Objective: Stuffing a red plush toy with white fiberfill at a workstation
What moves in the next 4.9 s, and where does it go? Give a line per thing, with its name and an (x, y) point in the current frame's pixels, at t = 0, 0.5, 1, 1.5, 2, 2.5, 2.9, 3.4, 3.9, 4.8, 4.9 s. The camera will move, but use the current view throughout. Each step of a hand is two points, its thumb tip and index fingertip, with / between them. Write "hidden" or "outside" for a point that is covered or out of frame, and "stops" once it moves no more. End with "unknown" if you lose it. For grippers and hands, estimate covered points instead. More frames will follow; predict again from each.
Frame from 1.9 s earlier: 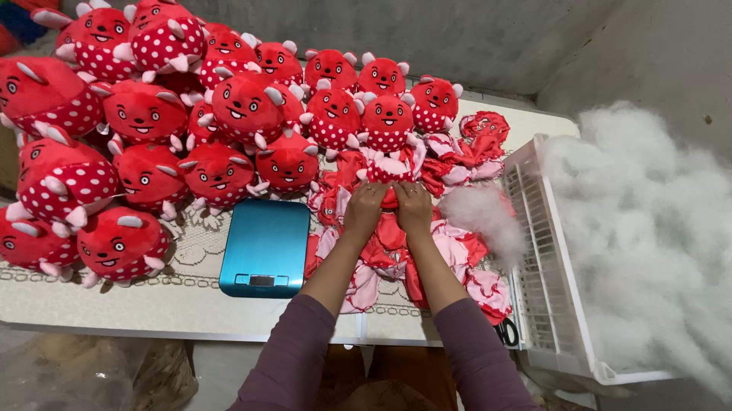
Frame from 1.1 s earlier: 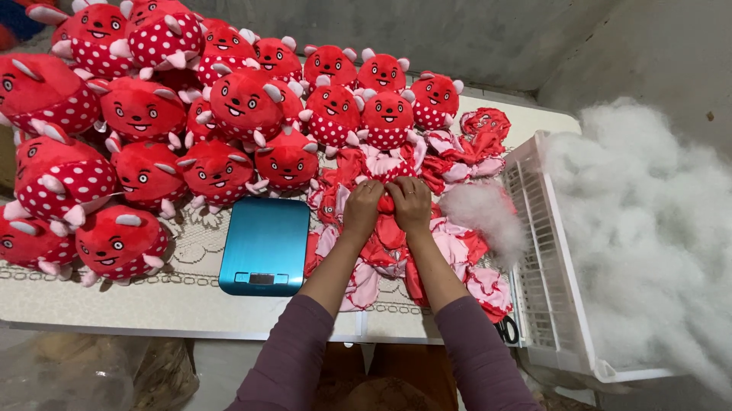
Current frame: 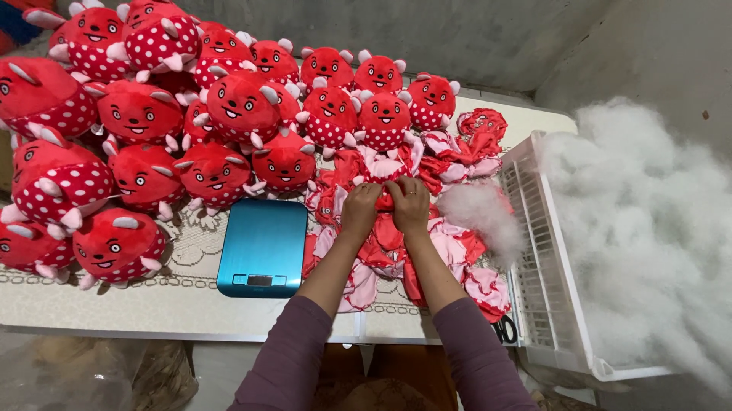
left hand: (376, 193)/(379, 197) (381, 192)/(381, 195) (379, 193)/(381, 193) (378, 198)/(386, 173) (385, 191)/(383, 193) (378, 193)/(378, 196) (385, 191)/(383, 194) (378, 195)/(389, 178) (378, 203)/(384, 185) (446, 209)/(454, 184) (448, 210)/(460, 186)
right hand: (390, 185)/(388, 182) (393, 191)/(390, 185) (393, 187)/(388, 181) (396, 191)/(389, 182) (393, 186)/(399, 192) (395, 189)/(389, 186) (396, 189)/(393, 190) (398, 192)/(393, 176) (400, 192)/(390, 182) (454, 208)/(455, 194) (456, 209)/(454, 197)

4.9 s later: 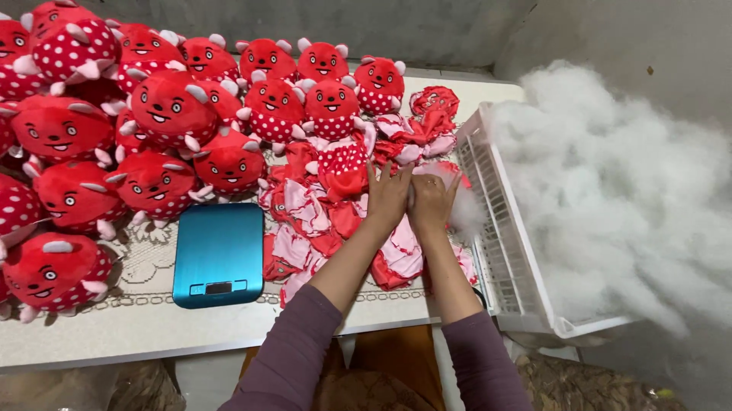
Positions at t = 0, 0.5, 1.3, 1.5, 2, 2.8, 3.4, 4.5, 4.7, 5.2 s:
tuft of white fiberfill: (416, 180) (416, 179) (416, 175) (415, 174) (412, 182) (392, 182) (369, 179) (339, 182) (340, 178) hidden
left hand: (403, 191)/(411, 165) (407, 183)/(414, 167) (409, 180)/(416, 166) (410, 181)/(409, 180) (398, 177)/(398, 177) (387, 174)/(387, 169) (366, 182)/(366, 153) (331, 175)/(328, 158) (334, 179)/(332, 160) (335, 194)/(337, 156)
right hand: (412, 189)/(409, 178) (417, 182)/(414, 174) (418, 178)/(419, 174) (416, 179)/(419, 176) (431, 180)/(433, 178) (397, 196)/(399, 146) (366, 182)/(367, 150) (342, 184)/(338, 172) (340, 173)/(342, 168) (342, 162)/(342, 149)

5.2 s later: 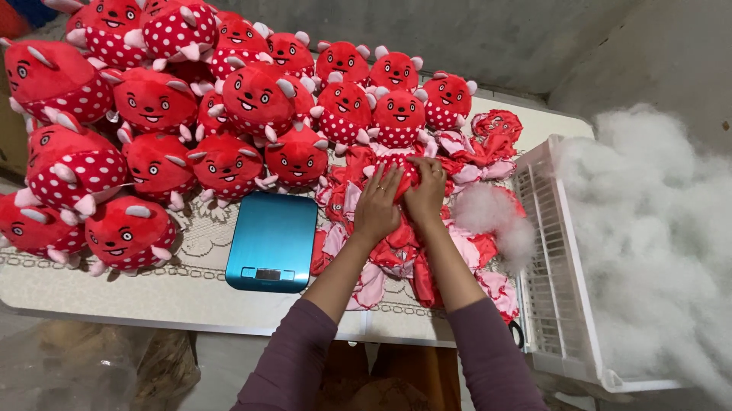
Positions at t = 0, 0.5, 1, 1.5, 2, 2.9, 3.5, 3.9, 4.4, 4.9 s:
left hand: (393, 204)/(403, 168) (388, 194)/(396, 163) (387, 191)/(399, 170) (378, 195)/(390, 165) (382, 194)/(392, 173) (381, 197)/(391, 176) (385, 199)/(400, 180) (384, 206)/(393, 182) (391, 191)/(395, 175) (387, 192)/(394, 178)
right hand: (405, 174)/(408, 162) (402, 196)/(401, 189) (399, 171)/(394, 147) (402, 178)/(390, 164) (400, 176)/(387, 149) (403, 177)/(388, 150) (415, 179)/(404, 148) (401, 180)/(404, 146) (401, 204)/(396, 174) (409, 196)/(401, 179)

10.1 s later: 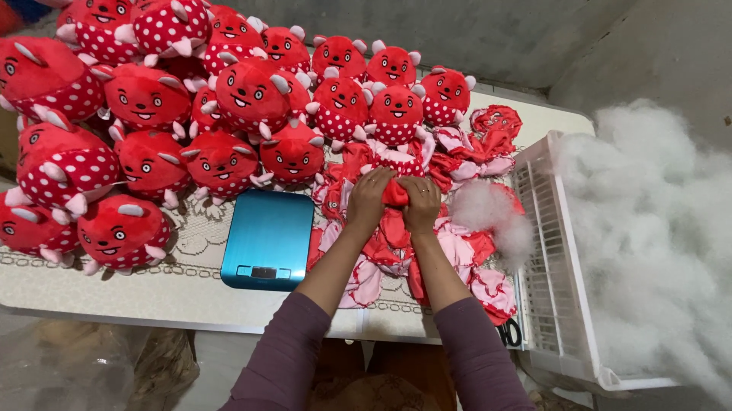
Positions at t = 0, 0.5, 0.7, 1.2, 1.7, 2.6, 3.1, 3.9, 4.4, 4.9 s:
left hand: (381, 197)/(394, 173) (380, 189)/(388, 179) (386, 187)/(394, 178) (384, 193)/(392, 165) (394, 192)/(397, 181) (387, 190)/(389, 174) (386, 188)/(383, 168) (382, 188)/(380, 191) (384, 195)/(388, 179) (377, 188)/(383, 180)
right hand: (409, 184)/(399, 181) (412, 189)/(400, 181) (410, 186)/(408, 187) (405, 192)/(405, 180) (405, 179)/(398, 147) (406, 186)/(400, 142) (399, 191)/(396, 174) stops

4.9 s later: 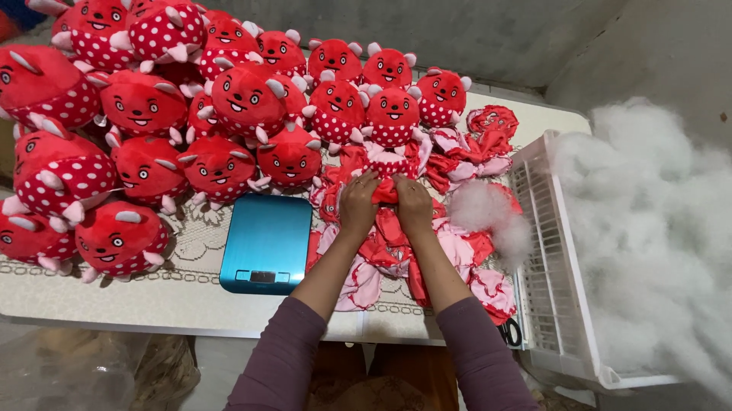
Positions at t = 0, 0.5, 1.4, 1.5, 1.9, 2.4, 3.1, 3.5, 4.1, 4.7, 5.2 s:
tuft of white fiberfill: hidden hidden hidden hidden hidden (473, 203) (466, 204) (472, 201) (468, 200) (461, 199) (447, 197)
left hand: (376, 190)/(381, 182) (386, 188)/(389, 182) (384, 200)/(390, 173) (400, 202)/(396, 167) (434, 201)/(433, 166) (460, 220)/(473, 181) (453, 209)/(458, 193) (464, 199)/(466, 198) (462, 197)/(459, 195) (448, 194)/(448, 193) (441, 182)/(440, 179)
right hand: (400, 182)/(394, 179) (396, 180)/(388, 165) (406, 200)/(391, 174) (407, 203)/(394, 175) (447, 205)/(457, 174) (470, 224)/(474, 204) (477, 210)/(479, 186) (476, 201)/(475, 199) (478, 199)/(477, 199) (452, 215)/(467, 179) (446, 195)/(449, 164)

